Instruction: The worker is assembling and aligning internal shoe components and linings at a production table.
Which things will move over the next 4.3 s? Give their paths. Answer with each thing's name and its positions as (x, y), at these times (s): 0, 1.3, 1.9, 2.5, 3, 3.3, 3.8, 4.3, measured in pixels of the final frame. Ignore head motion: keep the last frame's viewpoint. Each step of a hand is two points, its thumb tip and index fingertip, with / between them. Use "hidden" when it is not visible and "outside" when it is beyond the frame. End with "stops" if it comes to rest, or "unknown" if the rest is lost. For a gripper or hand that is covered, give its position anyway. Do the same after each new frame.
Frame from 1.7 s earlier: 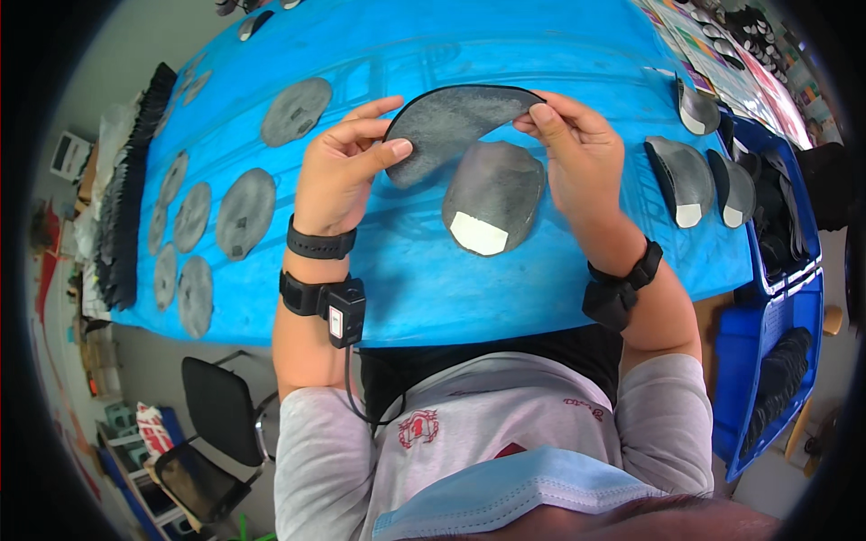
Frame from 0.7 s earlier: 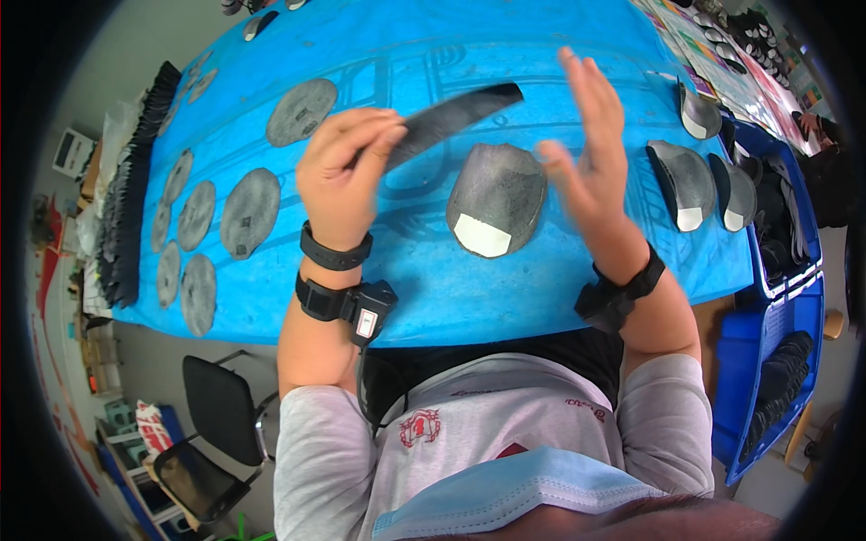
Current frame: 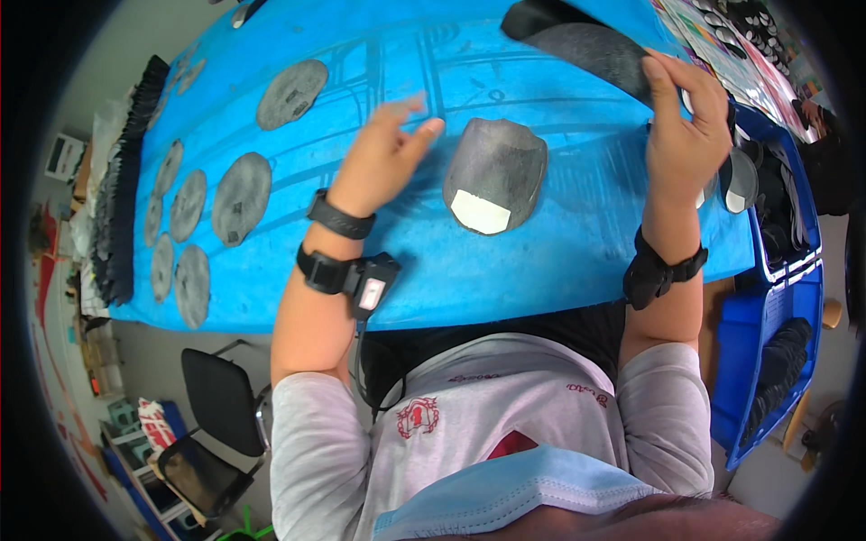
folded grey and black shoe lining: (589, 43) (588, 229) (571, 284) (560, 299) (559, 295) stops
grey curved heel piece with white patch: (495, 174) (531, 267) (528, 249) (537, 251) stops
left hand: (420, 120)/(415, 96) (507, 319)/(500, 297) (486, 248)/(505, 237) (485, 235)/(496, 222) (485, 237)/(494, 228) stops
right hand: (647, 63)/(651, 56) (667, 232)/(674, 226) (637, 283)/(640, 276) (617, 303)/(617, 294) (615, 297)/(616, 289) (613, 297)/(614, 287) (610, 297)/(614, 286) (604, 299)/(609, 288)

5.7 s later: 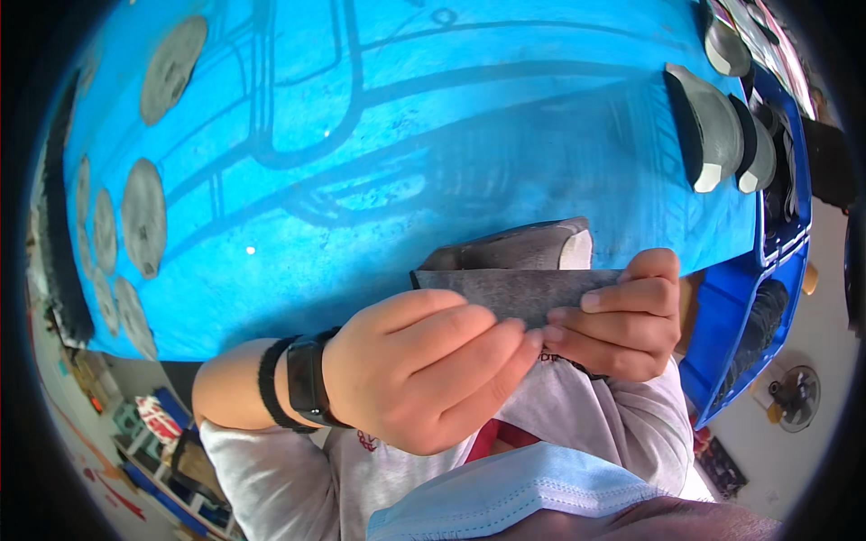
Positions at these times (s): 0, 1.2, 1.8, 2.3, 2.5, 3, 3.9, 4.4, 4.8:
folded grey and black shoe lining: (521, 293) (520, 296) (522, 290) (524, 281) (523, 275) (414, 199) (336, 55) (332, 57) (327, 57)
left hand: (504, 366)/(529, 343) (454, 345)/(482, 329) (481, 344)/(510, 319) (484, 331)/(512, 310) (480, 315)/(502, 303) (365, 174)/(366, 153) (279, 66)/(290, 57) (277, 66)/(281, 73) (267, 63)/(271, 68)
right hand: (568, 331)/(563, 327) (607, 282)/(623, 272) (604, 271)/(611, 262) (606, 253)/(621, 236) (625, 236)/(641, 218) (637, 199)/(648, 192) (634, 174)/(639, 174) unknown

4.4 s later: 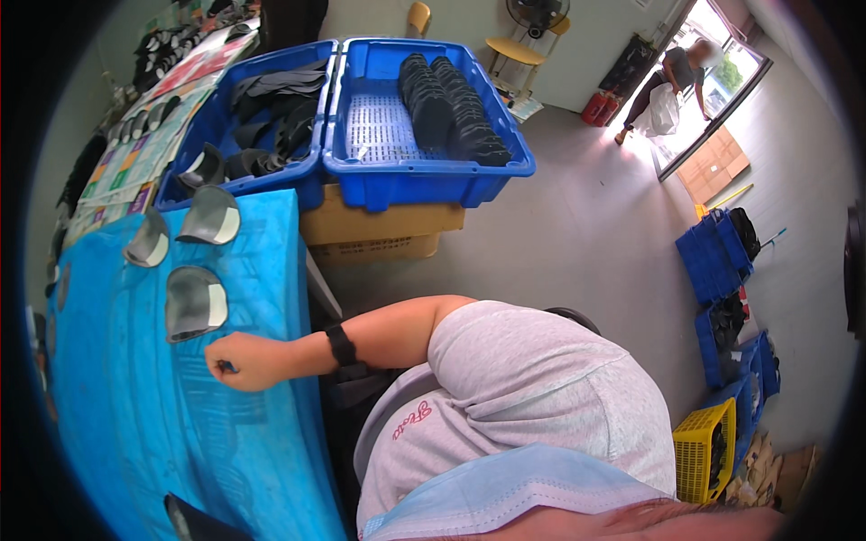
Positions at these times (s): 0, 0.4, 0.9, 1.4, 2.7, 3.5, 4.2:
folded grey and black shoe lining: (198, 522) (199, 521) (200, 526) outside (202, 513) (220, 518) (225, 510)
left hand: outside outside outside outside outside/(206, 539) outside/(198, 539) (257, 536)/(196, 518)

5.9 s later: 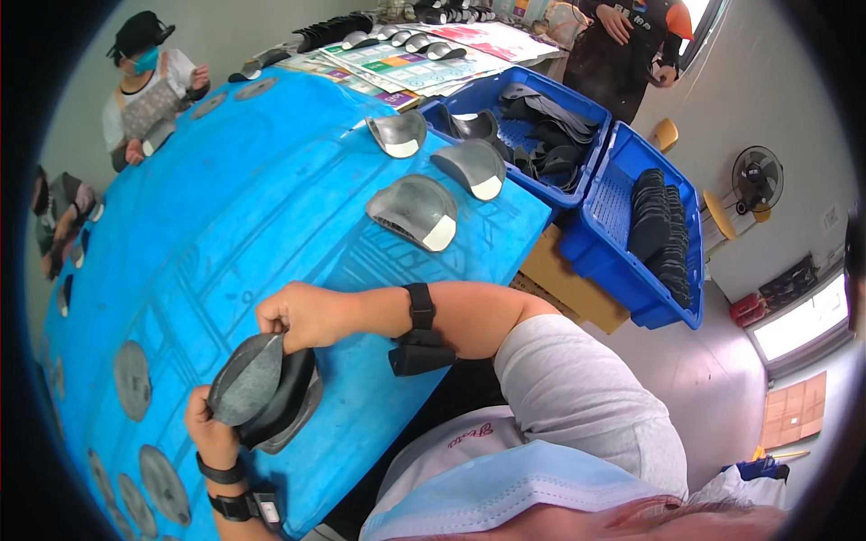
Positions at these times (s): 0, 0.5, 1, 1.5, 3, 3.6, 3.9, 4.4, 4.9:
folded grey and black shoe lining: (257, 385) (253, 370) (263, 393) (248, 381) (271, 405) (278, 423) (283, 420) (265, 408) (243, 395)
left hand: (231, 395)/(224, 393) (226, 389)/(216, 370) (240, 400)/(236, 396) (217, 393)/(218, 378) (245, 399)/(238, 387) (246, 413)/(240, 392) (241, 412)/(236, 393) (219, 406)/(212, 389) (189, 399)/(182, 382)
right hand: (282, 356)/(272, 344) (269, 353)/(260, 344) (275, 380)/(268, 366) (261, 362)/(255, 352) (266, 383)/(254, 375) (267, 397)/(262, 390) (265, 407)/(262, 401) (259, 397)/(253, 387) (253, 366)/(244, 354)

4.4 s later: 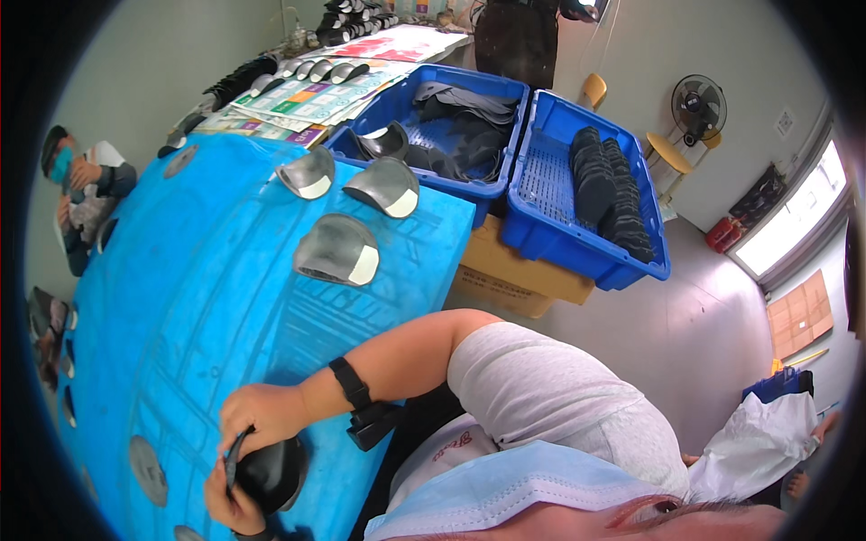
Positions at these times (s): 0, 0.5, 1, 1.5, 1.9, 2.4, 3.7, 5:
folded grey and black shoe lining: (257, 467) (238, 458) (229, 445) (216, 421) (236, 440) (207, 421) (218, 433) (263, 445)
grey curved heel piece with white patch: (290, 476) (290, 476) (290, 476) (244, 440) (264, 457) (247, 451) (255, 445) (291, 466)
left hand: (221, 474)/(210, 459) (197, 473)/(187, 459) (195, 473)/(191, 463) (187, 457)/(181, 446) (193, 461)/(177, 455) (273, 461)/(195, 440) (213, 454)/(205, 439) (231, 467)/(221, 444)
right hand: (245, 459)/(238, 452) (232, 434)/(222, 424) (225, 414)/(189, 378) (219, 393)/(195, 349) (235, 416)/(206, 397) (220, 424)/(209, 393) (231, 427)/(218, 404) (261, 390)/(249, 391)

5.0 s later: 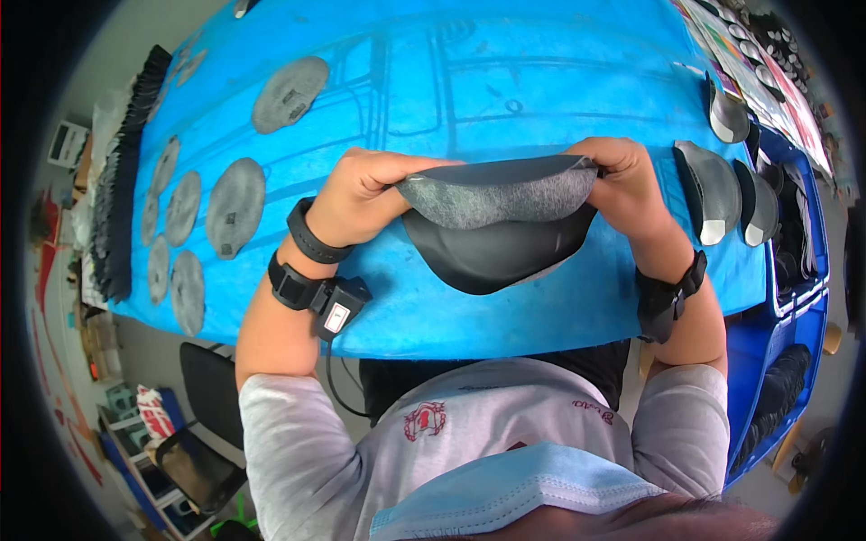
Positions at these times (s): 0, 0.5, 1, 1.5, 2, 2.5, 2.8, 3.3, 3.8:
folded grey and black shoe lining: (498, 216) (488, 210) (490, 241) (484, 215) (490, 261) (490, 265) (496, 256) (490, 274) (498, 256)
grey curved heel piece with white patch: (521, 279) (519, 268) (511, 299) (499, 278) (505, 314) (504, 319) (508, 311) (502, 330) (513, 319)
left hand: (433, 190)/(455, 161) (445, 187)/(452, 157) (439, 207)/(460, 184) (439, 186)/(458, 156) (433, 225)/(467, 203) (437, 225)/(460, 205) (465, 222)/(495, 206) (474, 235)/(473, 211) (460, 221)/(470, 208)
right hand: (561, 181)/(557, 168) (539, 176)/(529, 152) (558, 203)/(536, 181) (534, 199)/(516, 168) (547, 232)/(526, 205) (542, 234)/(536, 206) (525, 221)/(517, 199) (503, 237)/(514, 214) (521, 213)/(519, 186)

